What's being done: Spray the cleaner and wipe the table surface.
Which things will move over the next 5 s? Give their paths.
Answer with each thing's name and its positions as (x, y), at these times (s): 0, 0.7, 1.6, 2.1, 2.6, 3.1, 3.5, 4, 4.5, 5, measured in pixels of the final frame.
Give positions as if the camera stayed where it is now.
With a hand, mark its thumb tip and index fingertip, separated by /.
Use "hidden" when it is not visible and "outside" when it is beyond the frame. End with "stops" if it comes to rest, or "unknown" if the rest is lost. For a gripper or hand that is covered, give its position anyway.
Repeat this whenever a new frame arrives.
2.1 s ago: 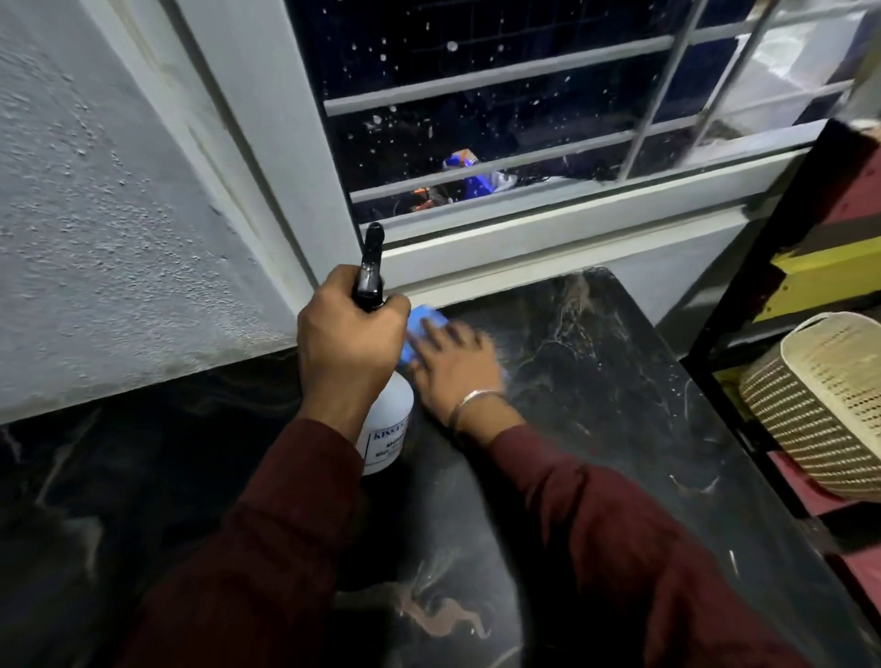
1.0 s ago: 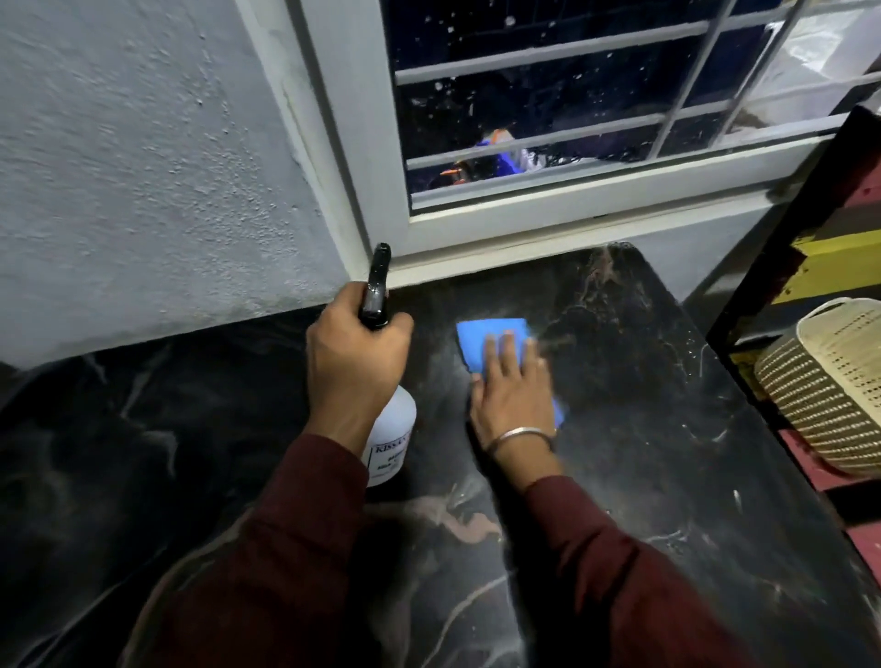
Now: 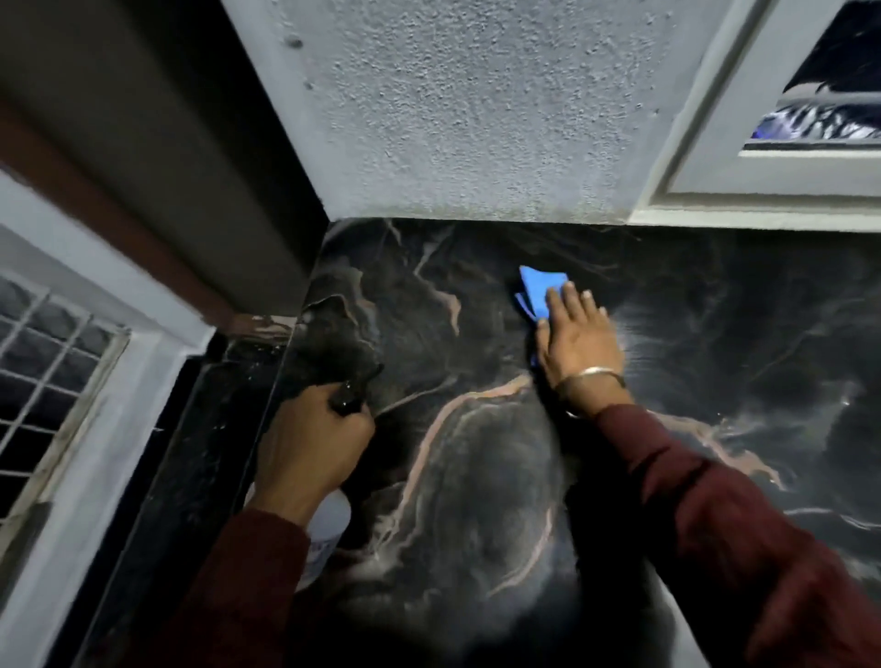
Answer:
white spray bottle with black nozzle: (325, 521) (225, 514) (120, 590) (175, 643) outside outside (383, 616) (470, 566) (549, 547) (602, 548)
blue cleaning cloth: (545, 298) (323, 421) (272, 421) (278, 633) (384, 610) (399, 471) (532, 452) outside outside outside
left hand: (362, 411)/(363, 427) (244, 407)/(249, 395) (109, 475)/(119, 462) (156, 515)/(160, 506) (276, 541)/(272, 531) (263, 548)/(263, 538) (365, 484)/(363, 471) (470, 444)/(464, 430) (567, 425)/(555, 416) (635, 428)/(626, 417)
right hand: (540, 326)/(554, 301) (300, 465)/(284, 424) (257, 448)/(257, 401) (318, 650)/(286, 609) (389, 661)/(361, 596) (396, 512)/(384, 455) (558, 487)/(532, 438) outside/(558, 648) outside outside/(536, 637)

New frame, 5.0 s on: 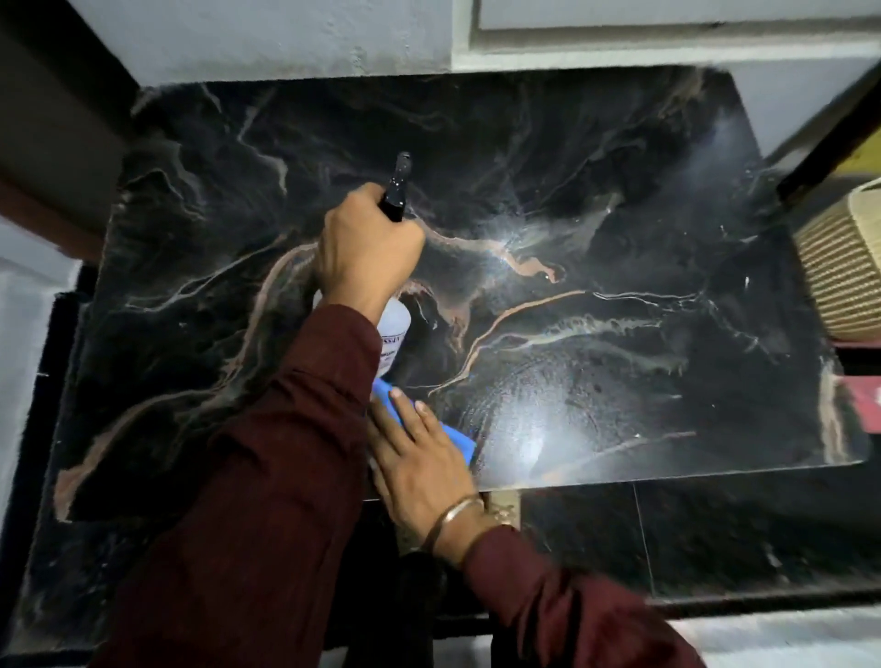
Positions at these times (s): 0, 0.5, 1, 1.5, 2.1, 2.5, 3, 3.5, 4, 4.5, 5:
white spray bottle with black nozzle: (391, 324) (437, 338) (531, 326) (618, 329) (692, 324) (657, 271) (636, 264) (619, 232) (504, 187) (425, 204) (417, 206)
blue cleaning cloth: (417, 424) (558, 391) (649, 367) (629, 379) (795, 392) (633, 323) (676, 222) (662, 225) (530, 271) (515, 265) (485, 290)
left hand: (401, 218)/(401, 214) (472, 237)/(472, 225) (594, 231)/(586, 220) (697, 247)/(692, 239) (775, 247)/(774, 240) (723, 190)/(711, 173) (697, 175)/(682, 162) (671, 138)/(657, 127) (540, 69)/(534, 57) (444, 92)/(438, 84) (433, 96)/(431, 88)
right hand: (376, 462)/(366, 413) (538, 419)/(560, 381) (642, 397)/(656, 364) (621, 414)/(634, 367) (774, 404)/(794, 387) (585, 331)/(589, 303) (651, 240)/(669, 207) (649, 246)/(649, 223) (570, 244)/(554, 238) (552, 239)/(547, 225) (497, 284)/(521, 278)

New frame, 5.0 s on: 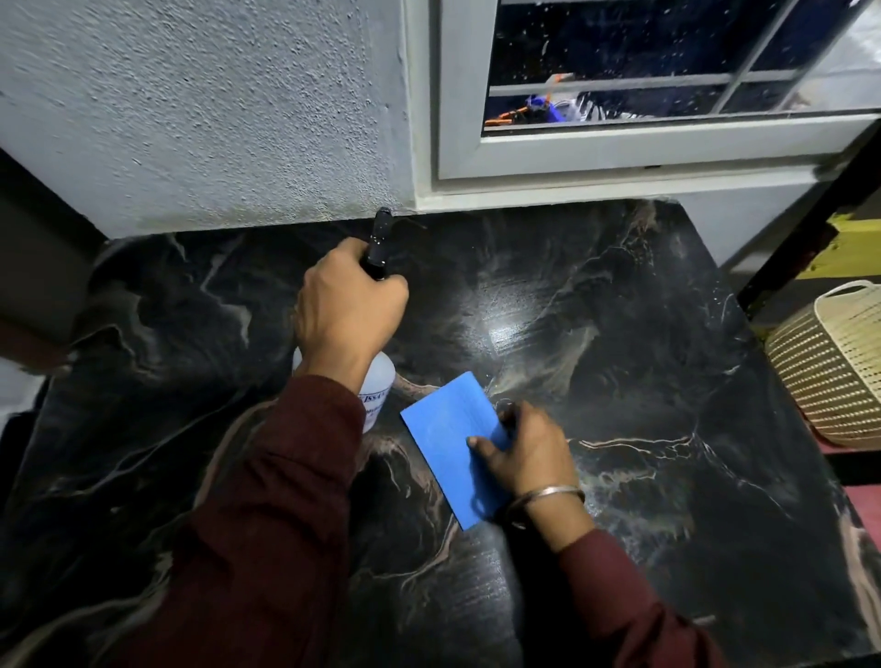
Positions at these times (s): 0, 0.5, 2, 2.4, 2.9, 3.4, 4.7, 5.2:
white spray bottle with black nozzle: (376, 379) (378, 378) (618, 359) (609, 304) (635, 284) (567, 263) (656, 427) (683, 464)
blue cleaning cloth: (458, 446) (483, 370) (732, 421) (713, 281) (716, 281) (594, 214) (846, 523) (727, 565)
left hand: (387, 273)/(385, 263) (388, 272)/(386, 261) (655, 269)/(649, 259) (657, 216)/(644, 208) (677, 200)/(663, 191) (597, 180)/(587, 166) (749, 339)/(741, 321) (789, 379)/(773, 363)
right hand: (470, 440)/(496, 430) (463, 419)/(476, 377) (694, 443)/(700, 405) (683, 293)/(693, 267) (685, 291)/(692, 265) (564, 235)/(572, 203) (796, 515)/(833, 486) (681, 592)/(701, 538)

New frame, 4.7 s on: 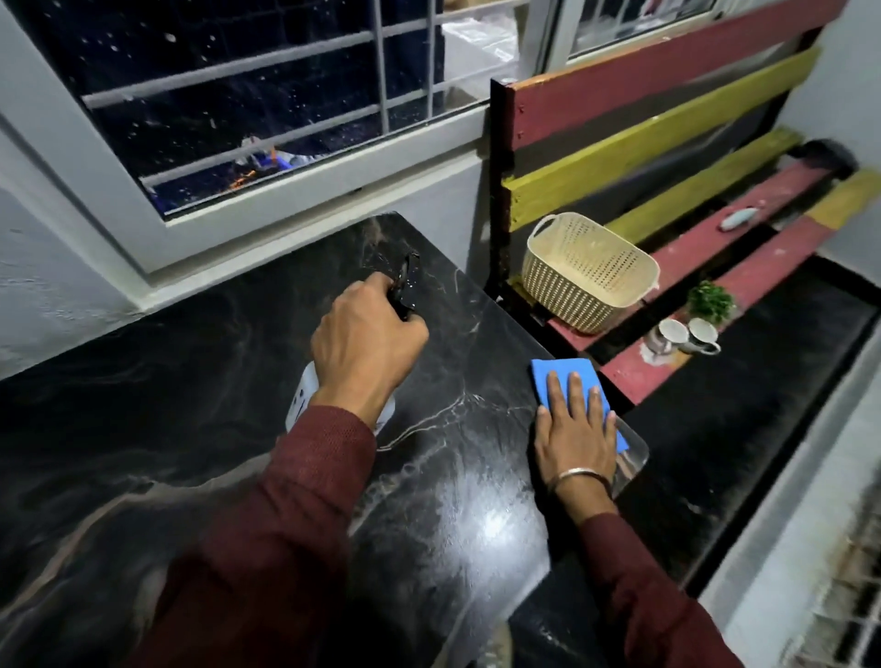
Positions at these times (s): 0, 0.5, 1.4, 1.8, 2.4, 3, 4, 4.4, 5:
white spray bottle with black nozzle: (383, 409) (419, 426) (347, 449) (279, 537) outside outside outside outside outside
blue cleaning cloth: (573, 397) (512, 478) (505, 365) (361, 611) outside outside outside outside (301, 342)
left hand: (407, 309)/(402, 297) (448, 324)/(441, 316) (365, 345)/(351, 335) (298, 419)/(286, 401) (29, 643)/(28, 616) outside outside outside outside
right hand: (545, 410)/(558, 375) (490, 522)/(490, 468) (481, 384)/(487, 351) outside/(335, 618) outside outside outside outside (273, 362)/(303, 332)

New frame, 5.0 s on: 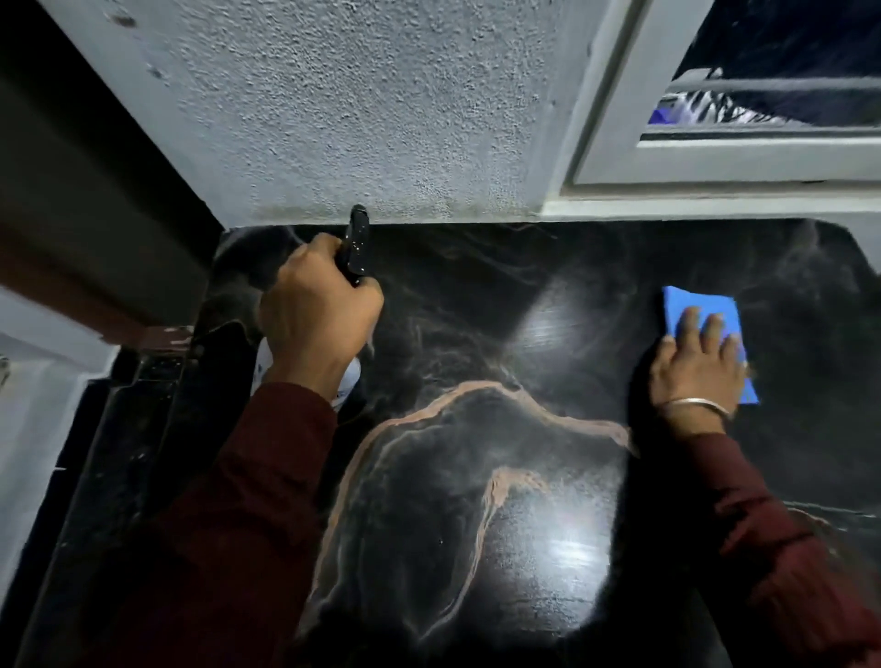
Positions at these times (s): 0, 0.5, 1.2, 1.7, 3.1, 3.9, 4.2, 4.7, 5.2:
white spray bottle with black nozzle: (346, 376) (244, 360) (166, 341) (346, 309) (526, 401) (203, 480) (241, 473) (537, 476) (693, 513)
blue cleaning cloth: (706, 335) (307, 376) (259, 253) (415, 238) (517, 435) (308, 376) (297, 480) (688, 392) outside
left hand: (359, 274)/(351, 262) (247, 250)/(243, 239) (155, 235)/(156, 225) (365, 211)/(361, 198) (562, 285)/(553, 272) (204, 343)/(191, 335) (251, 336)/(238, 334) (570, 355)/(558, 339) (739, 383)/(727, 369)
right hand: (674, 341)/(697, 321) (245, 422)/(247, 397) (226, 283)/(235, 242) (398, 262)/(394, 228) (521, 499)/(501, 455) (268, 430)/(276, 378) (266, 549)/(245, 502) (673, 437)/(662, 395) (872, 486)/outside

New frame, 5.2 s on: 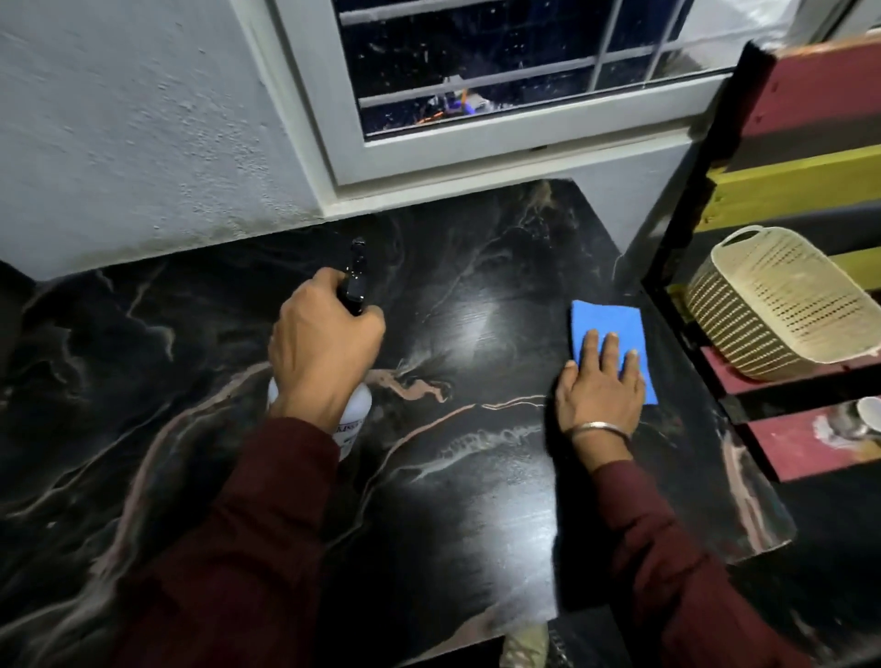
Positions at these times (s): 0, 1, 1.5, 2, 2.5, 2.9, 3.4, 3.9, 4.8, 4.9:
white spray bottle with black nozzle: (354, 409) outside outside (22, 594) (306, 487) (439, 458) (372, 501) (77, 580) outside outside
blue cleaning cloth: (608, 346) (12, 611) (37, 656) (229, 543) (497, 429) (701, 431) (526, 522) (247, 581) outside outside
left hand: (364, 302)/(358, 294) outside outside (16, 453)/(3, 451) (319, 362)/(313, 354) (467, 341)/(459, 331) (415, 372)/(408, 356) (99, 423)/(86, 420) outside outside
right hand: (571, 369)/(593, 341) outside outside (204, 596)/(204, 541) (470, 455)/(473, 411) (665, 436)/(683, 399) (472, 541)/(510, 488) (191, 646)/(222, 565) outside outside

